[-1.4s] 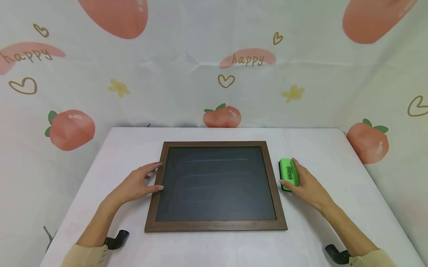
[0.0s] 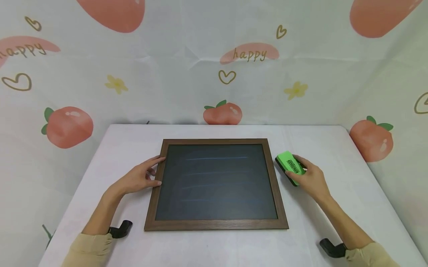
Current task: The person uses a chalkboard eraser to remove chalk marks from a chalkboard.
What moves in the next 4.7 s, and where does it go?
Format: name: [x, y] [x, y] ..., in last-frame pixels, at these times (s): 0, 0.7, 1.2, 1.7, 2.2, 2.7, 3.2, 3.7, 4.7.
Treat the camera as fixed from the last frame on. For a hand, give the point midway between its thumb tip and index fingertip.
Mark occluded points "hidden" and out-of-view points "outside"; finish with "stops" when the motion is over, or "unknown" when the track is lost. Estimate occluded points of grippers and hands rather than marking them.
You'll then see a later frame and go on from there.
green chalkboard eraser: [292, 168] [277, 157] [264, 155] [260, 156] [254, 155] [248, 155] [243, 154] [238, 153] [220, 153]
right hand: [291, 165] [276, 156] [264, 155] [261, 157] [253, 155] [246, 155] [240, 153] [235, 152] [217, 153]

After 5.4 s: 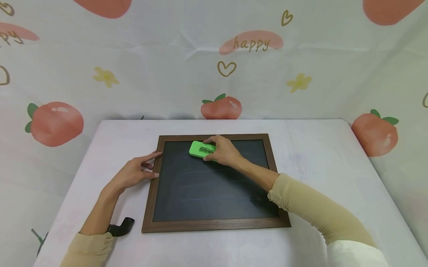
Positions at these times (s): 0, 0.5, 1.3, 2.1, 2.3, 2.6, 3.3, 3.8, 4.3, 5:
green chalkboard eraser: [205, 151] [189, 155] [200, 150] [220, 148] [226, 149] [230, 148] [245, 148] [254, 152] stops
right hand: [201, 152] [187, 156] [197, 152] [218, 150] [225, 150] [230, 149] [245, 149] [254, 154] [257, 156] [256, 158]

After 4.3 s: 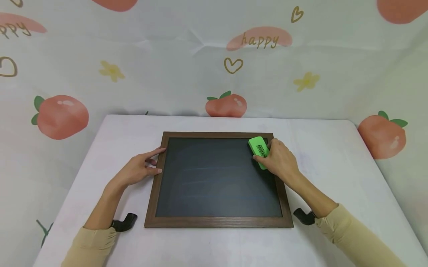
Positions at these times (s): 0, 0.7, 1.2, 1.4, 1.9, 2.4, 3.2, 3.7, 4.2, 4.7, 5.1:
green chalkboard eraser: [260, 152] [259, 153] [254, 154] [253, 155] [247, 156] [237, 157] [220, 160] [206, 163] [195, 167] [191, 167] [210, 160]
right hand: [261, 154] [260, 157] [254, 157] [254, 158] [248, 158] [238, 159] [221, 163] [207, 165] [196, 168] [192, 169] [211, 163]

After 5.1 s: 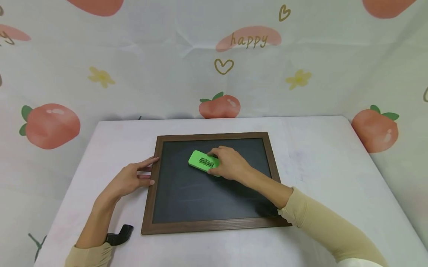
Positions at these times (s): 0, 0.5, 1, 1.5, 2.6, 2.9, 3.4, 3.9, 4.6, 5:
green chalkboard eraser: [205, 162] [215, 160] [234, 157] [246, 155] [253, 159] [252, 165] [249, 169] [238, 174] [226, 176] [215, 178]
right hand: [206, 166] [217, 163] [237, 160] [248, 157] [255, 162] [255, 168] [252, 172] [240, 176] [226, 178] [215, 181]

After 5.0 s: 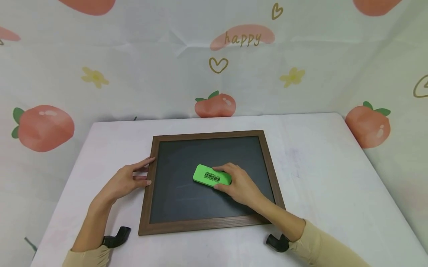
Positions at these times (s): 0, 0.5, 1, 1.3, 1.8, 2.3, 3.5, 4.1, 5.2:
green chalkboard eraser: [211, 177] [197, 181] [183, 186] [185, 185] [211, 175] [230, 168] [256, 176] [257, 183] [228, 190]
right hand: [212, 180] [197, 183] [184, 187] [185, 187] [212, 177] [232, 172] [258, 179] [259, 188] [229, 195]

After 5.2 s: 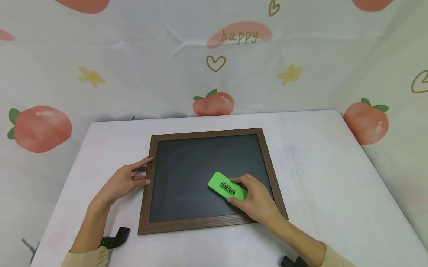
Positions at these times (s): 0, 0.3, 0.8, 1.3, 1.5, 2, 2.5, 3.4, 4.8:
green chalkboard eraser: [227, 188] [218, 190] [198, 196] [179, 203] [178, 203] [195, 195] [220, 189] [249, 183] [265, 163]
right hand: [227, 193] [219, 193] [198, 199] [180, 206] [179, 206] [197, 199] [222, 195] [250, 187] [268, 163]

